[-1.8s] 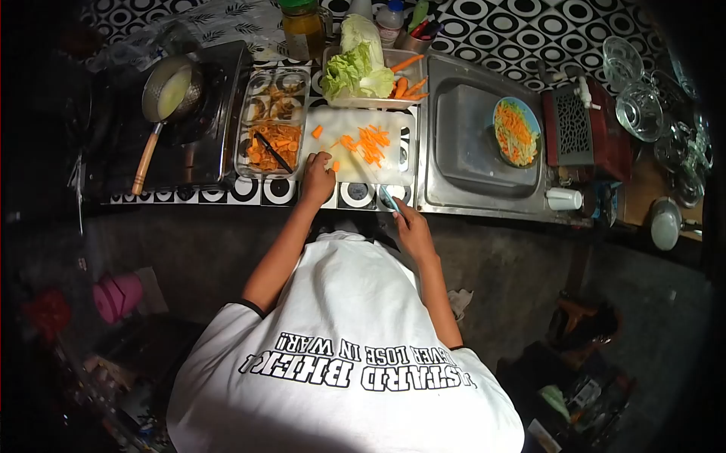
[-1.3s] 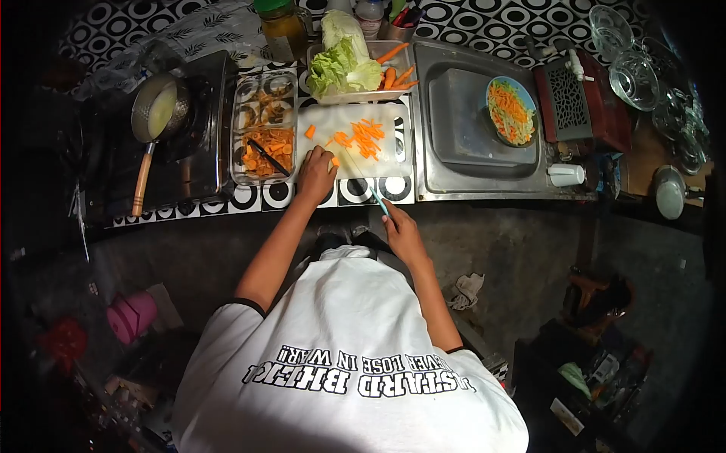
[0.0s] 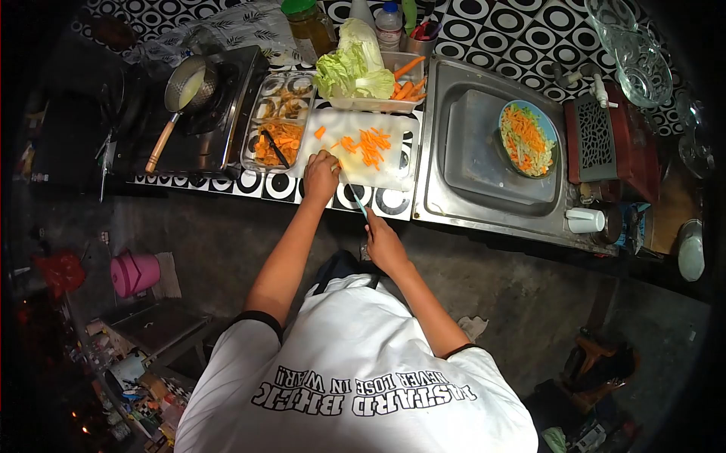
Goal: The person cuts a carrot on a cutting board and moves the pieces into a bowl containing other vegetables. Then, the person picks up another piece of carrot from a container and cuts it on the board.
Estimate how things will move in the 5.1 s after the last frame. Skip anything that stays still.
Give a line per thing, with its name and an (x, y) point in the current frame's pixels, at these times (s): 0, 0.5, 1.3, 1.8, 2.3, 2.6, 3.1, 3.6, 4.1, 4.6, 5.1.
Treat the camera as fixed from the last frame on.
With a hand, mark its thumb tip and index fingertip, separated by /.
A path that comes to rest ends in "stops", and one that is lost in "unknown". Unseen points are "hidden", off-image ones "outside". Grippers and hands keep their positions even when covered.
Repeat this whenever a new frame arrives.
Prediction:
right hand: (368, 228)/(368, 210) (367, 226)/(370, 221) (365, 221)/(372, 223) (364, 218)/(372, 222) (363, 214)/(369, 218) (361, 213)/(368, 217) (367, 220)/(376, 222) (372, 225)/(380, 224) (375, 219)/(379, 218) (373, 217)/(377, 219) (363, 218)/(366, 222)

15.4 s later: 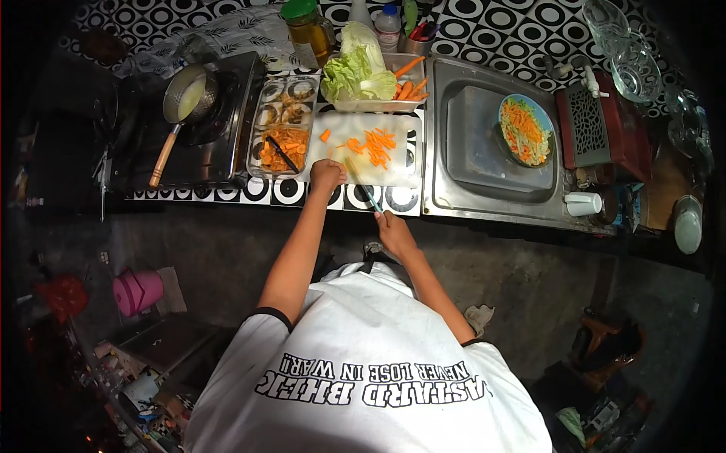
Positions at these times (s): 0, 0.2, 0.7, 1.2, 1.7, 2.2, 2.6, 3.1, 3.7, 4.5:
knife with light blue handle: (364, 188) (360, 195) (372, 180) (369, 179) (396, 187) (413, 179) (421, 178) (433, 188) (431, 188) (420, 182)
short orange carrot piece: (344, 170) (342, 169) (346, 162) hidden hidden hidden hidden (371, 173) (374, 172) hidden
left hand: (337, 169)/(343, 168) (333, 172)/(338, 168) (338, 180)/(347, 170) (340, 165)/(356, 157) (361, 165)/(366, 157) (370, 168)/(371, 162) (372, 171)/(373, 165) (373, 179)/(374, 163) (377, 178)/(377, 167) (367, 176)/(367, 169)
right hand: (377, 213)/(382, 223) (375, 216)/(381, 226) (392, 207)/(400, 205) (385, 211)/(394, 210) (404, 225)/(412, 228) (425, 213)/(431, 214) (442, 208)/(446, 208) (454, 215)/(457, 214) (454, 215)/(456, 215) (444, 208)/(447, 207)

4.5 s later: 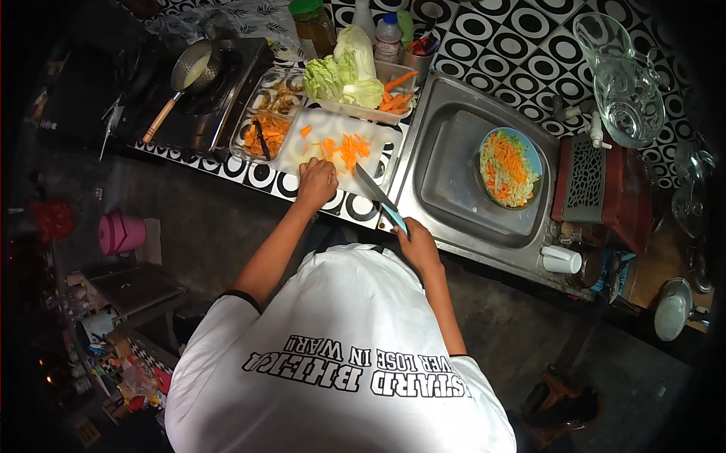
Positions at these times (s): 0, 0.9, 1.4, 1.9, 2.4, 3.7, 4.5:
knife with light blue handle: (380, 196) (336, 189) (314, 187) (311, 189) (312, 187) (323, 184) (318, 184)
left hand: (332, 178)/(334, 172) (304, 175)/(303, 161) (299, 185)/(305, 170) (296, 186)/(305, 172) (296, 187)/(304, 170) (312, 167)/(305, 168) (314, 166)/(307, 167)
right hand: (397, 227)/(402, 227) (348, 222)/(351, 217) (323, 220)/(328, 207) (321, 220)/(325, 205) (322, 220)/(325, 206) (332, 221)/(336, 206) (320, 219)/(324, 206)

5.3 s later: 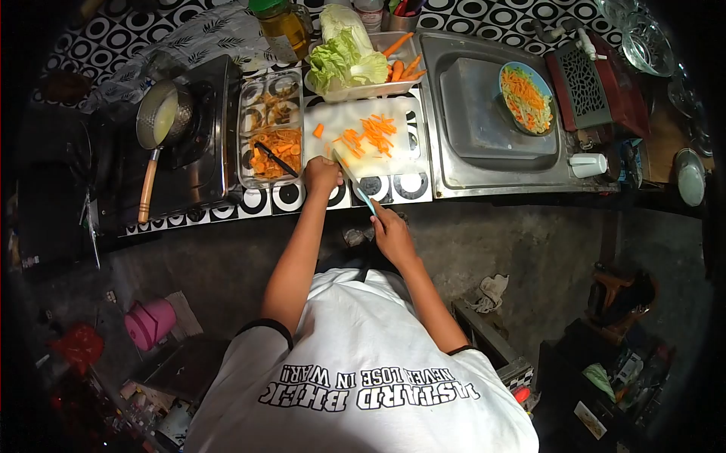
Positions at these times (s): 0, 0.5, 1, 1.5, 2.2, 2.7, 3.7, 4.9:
knife with light blue handle: (354, 185) (354, 183) (354, 183) (355, 181) (356, 177) (372, 172) (396, 163) (384, 163)
short orange carrot chunk: (318, 130) (318, 130) (318, 130) (318, 130) (318, 130) (318, 130) (317, 132) (341, 166)
left hand: (337, 166)/(335, 167) (337, 165)/(335, 167) (337, 164)/(337, 167) (337, 164)/(338, 167) (341, 165)/(337, 168) (321, 183)/(327, 179) (320, 138)/(313, 122) (342, 175)/(337, 157)
right hand: (375, 218)/(373, 200) (375, 218)/(373, 199) (375, 218)/(373, 197) (377, 216)/(372, 194) (380, 206)/(377, 188) (397, 202)/(391, 184) (428, 183)/(419, 168) (410, 183)/(400, 166)

